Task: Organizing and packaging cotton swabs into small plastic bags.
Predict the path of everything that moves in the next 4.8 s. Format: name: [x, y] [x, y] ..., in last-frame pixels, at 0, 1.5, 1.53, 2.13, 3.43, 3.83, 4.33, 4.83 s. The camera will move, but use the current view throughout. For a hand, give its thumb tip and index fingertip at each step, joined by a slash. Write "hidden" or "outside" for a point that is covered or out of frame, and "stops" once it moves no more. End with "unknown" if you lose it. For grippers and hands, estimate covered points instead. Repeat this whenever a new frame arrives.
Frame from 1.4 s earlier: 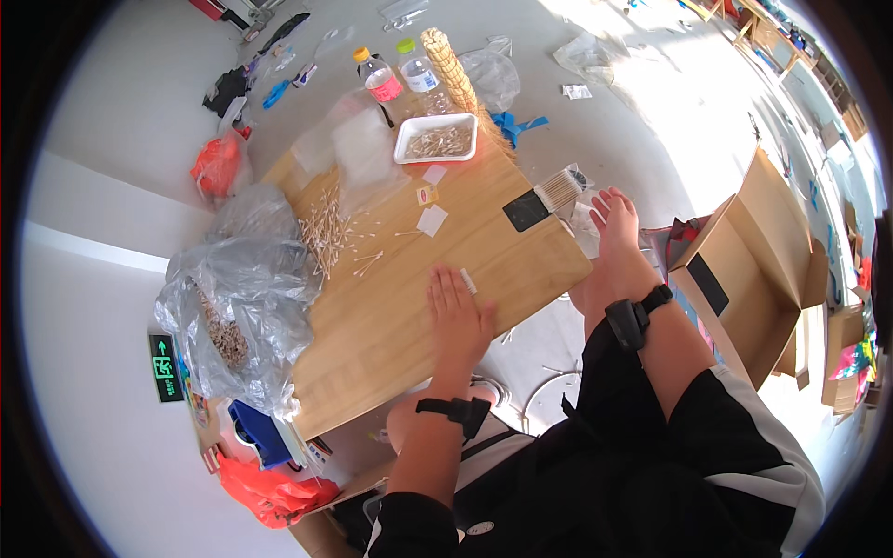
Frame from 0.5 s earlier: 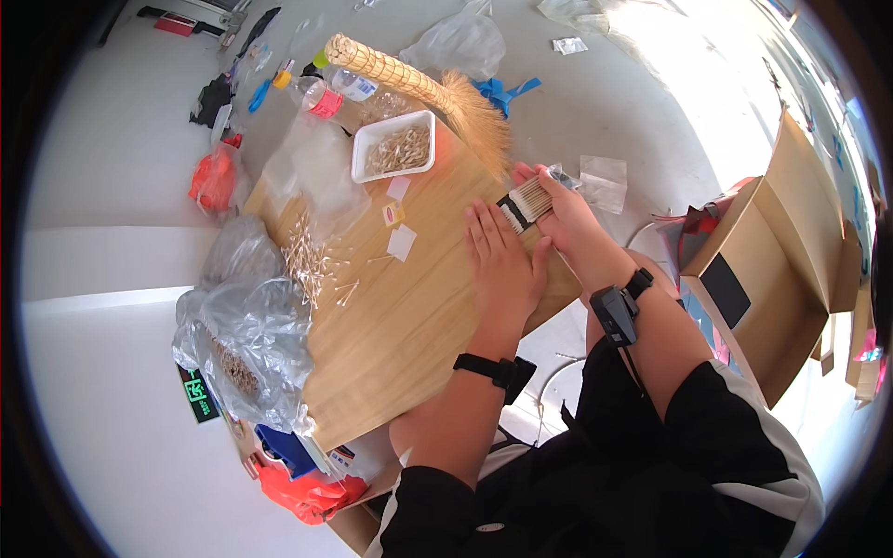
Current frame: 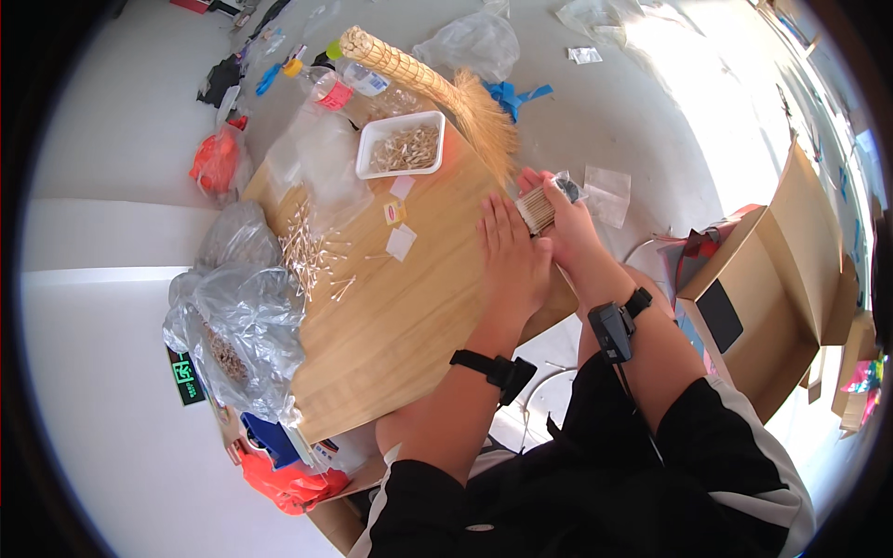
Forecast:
small clear zip bag of cotton swabs: [541, 205] [589, 186] [602, 182] [575, 432] outside [408, 554] [404, 556] [429, 504]
left hand: [545, 234]/[503, 198] [501, 221]/[515, 186] [502, 223]/[514, 191] [558, 469]/[525, 474] outside outside outside [433, 527]/[419, 506]
right hand: [551, 179]/[541, 173] [585, 178]/[583, 176] [598, 174]/[598, 173] [658, 412]/[567, 353] outside outside outside [462, 505]/[449, 502]

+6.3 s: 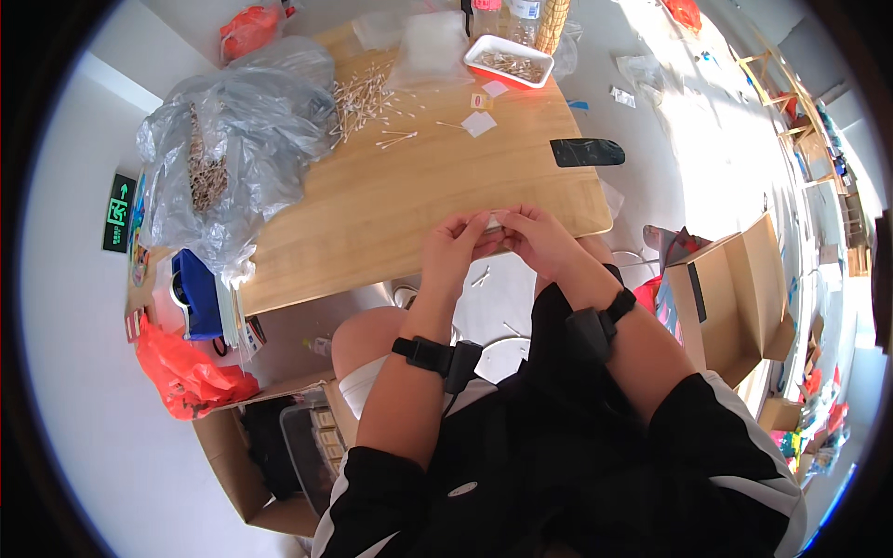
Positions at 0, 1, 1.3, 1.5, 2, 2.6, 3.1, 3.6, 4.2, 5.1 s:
small clear zip bag of cotton swabs: [493, 226] [491, 234] [489, 231] [490, 232] [489, 240] [487, 230] [486, 227] [482, 221] [516, 262] [554, 293]
left hand: [480, 217]/[488, 214] [487, 224]/[489, 219] [488, 229]/[483, 219] [483, 226]/[481, 221] [476, 219]/[478, 226] [474, 216]/[479, 218] [467, 212]/[477, 216] [490, 224]/[483, 211] [496, 278]/[476, 262] [476, 326]/[462, 316]
right hand: [500, 213]/[496, 216] [502, 218]/[493, 223] [501, 214]/[501, 213] [495, 220]/[495, 214] [493, 218]/[492, 216] [492, 209]/[489, 213] [496, 209]/[489, 219] [500, 231]/[498, 220] [550, 278]/[553, 247] [584, 282]/[580, 261]

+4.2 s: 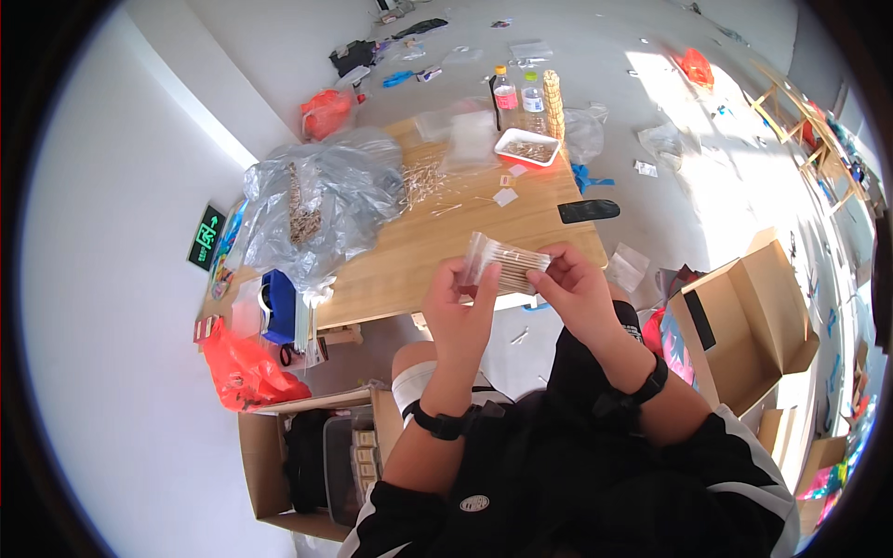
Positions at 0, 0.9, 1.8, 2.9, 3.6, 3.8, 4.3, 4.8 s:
small clear zip bag of cotton swabs: [505, 264] [524, 275] [511, 305] [500, 329] [508, 320] [506, 322] [496, 303] [504, 251]
left hand: [490, 270]/[480, 262] [472, 288]/[464, 282] [496, 315]/[489, 316] [489, 312]/[478, 305] [502, 319]/[499, 301] [504, 317]/[501, 306] [495, 303]/[490, 293] [497, 249]/[494, 240]
right hand: [530, 276]/[533, 257] [548, 272]/[547, 261] [521, 307]/[531, 300] [529, 324]/[530, 328] [539, 310]/[536, 306] [536, 306]/[532, 306] [530, 295]/[527, 292] [547, 241]/[542, 241]

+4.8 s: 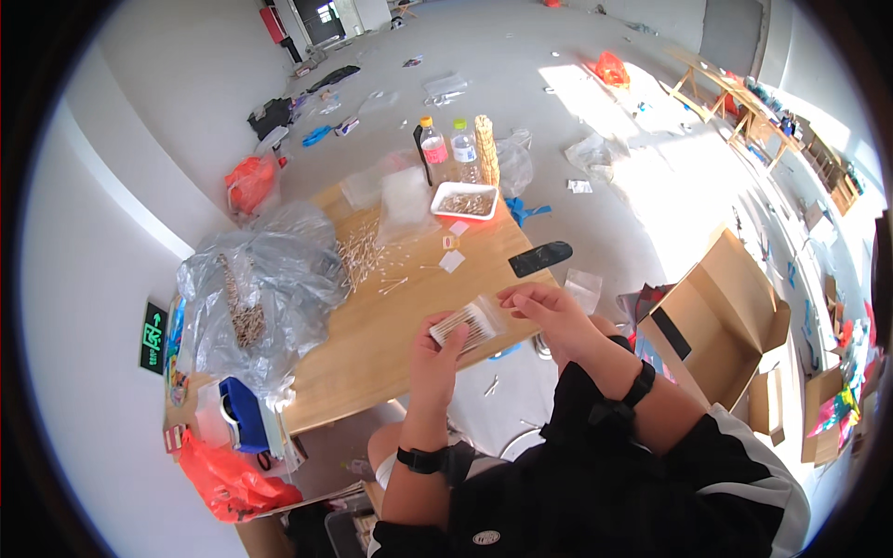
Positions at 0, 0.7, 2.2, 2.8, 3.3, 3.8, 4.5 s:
small clear zip bag of cotton swabs: [467, 326] [422, 312] [431, 304] [461, 303] [472, 304] [472, 292] [458, 298]
small yellow and red label card with white back: [451, 261] [451, 261] [457, 247] [479, 285] [476, 298] [486, 292] [482, 271]
left hand: [460, 327]/[454, 316] [413, 314]/[414, 306] [419, 305]/[424, 301] [441, 294]/[466, 282] [458, 296]/[475, 284] [460, 290]/[462, 281] [450, 292]/[450, 289]
right hand: [512, 308]/[506, 309] [477, 270]/[458, 250] [474, 247]/[471, 238] [505, 271]/[500, 265] [502, 303]/[492, 298] [494, 278]/[492, 283] [503, 265]/[508, 262]

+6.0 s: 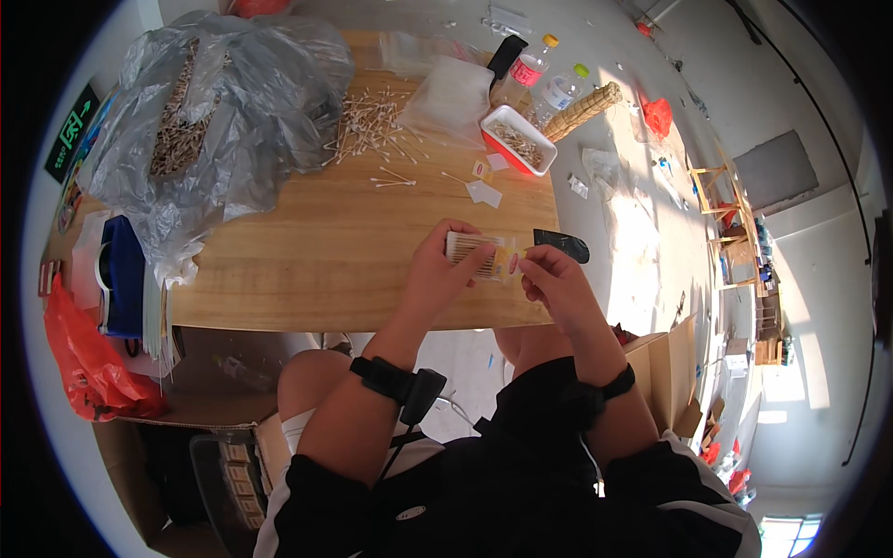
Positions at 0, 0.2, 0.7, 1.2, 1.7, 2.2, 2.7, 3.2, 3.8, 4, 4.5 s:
small clear zip bag of cotton swabs: [480, 255] [481, 255] [477, 256] [482, 260] [483, 259] [491, 261] [490, 261] [489, 260] [495, 243] [491, 232] [497, 238]
small yellow and red label card with white back: [507, 259] [503, 259] [495, 263] [487, 262] [486, 263] [495, 270] [493, 267] [490, 264] [494, 250] [491, 236] [496, 240]
left hand: [491, 247]/[475, 237] [491, 247]/[476, 237] [488, 246]/[476, 236] [452, 224]/[480, 229] [445, 222]/[480, 227] [496, 256]/[494, 238] [489, 253]/[487, 238] [497, 262]/[488, 235] [489, 257]/[480, 229] [499, 275]/[497, 259] [489, 273]/[489, 269]
right hand: [523, 262]/[521, 261] [518, 263]/[515, 262] [503, 263]/[511, 265] [498, 260]/[505, 241] [492, 265]/[497, 248] [504, 270]/[498, 243] [517, 261]/[512, 238] [512, 270]/[513, 232] [506, 259]/[504, 243] stops

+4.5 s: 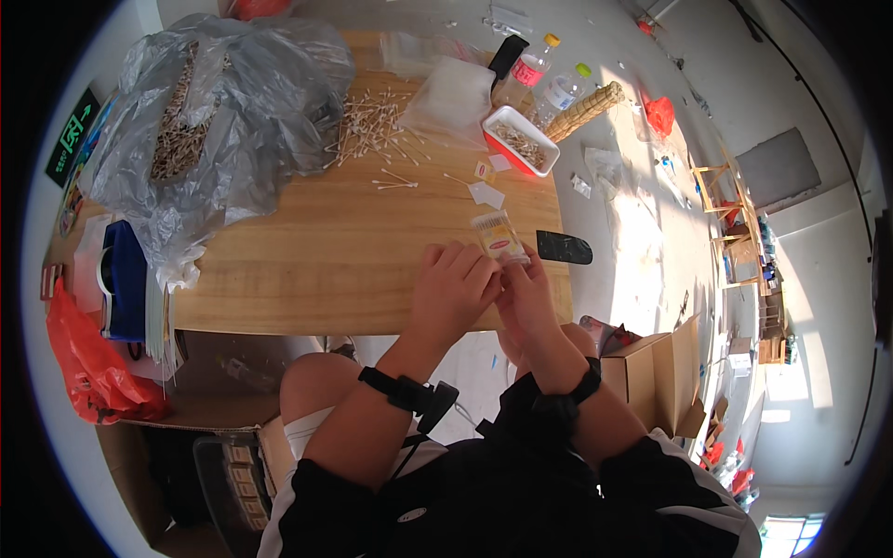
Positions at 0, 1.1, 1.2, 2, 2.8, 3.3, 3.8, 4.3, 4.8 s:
small clear zip bag of cotton swabs: [500, 240] [487, 259] [487, 259] [493, 252] stops
small yellow and red label card with white back: [498, 241] [484, 262] [484, 262] [486, 253] stops
left hand: [492, 275]/[492, 271] [462, 236]/[475, 236] [459, 235]/[474, 239] [488, 255]/[490, 245] [482, 244]/[486, 246] [468, 235]/[481, 241] [468, 255]/[478, 234] [473, 253]/[477, 235] [484, 254]/[478, 241]
right hand: [504, 257]/[508, 241] [494, 269]/[488, 240] [493, 270]/[488, 241] [507, 257]/[511, 236] stops

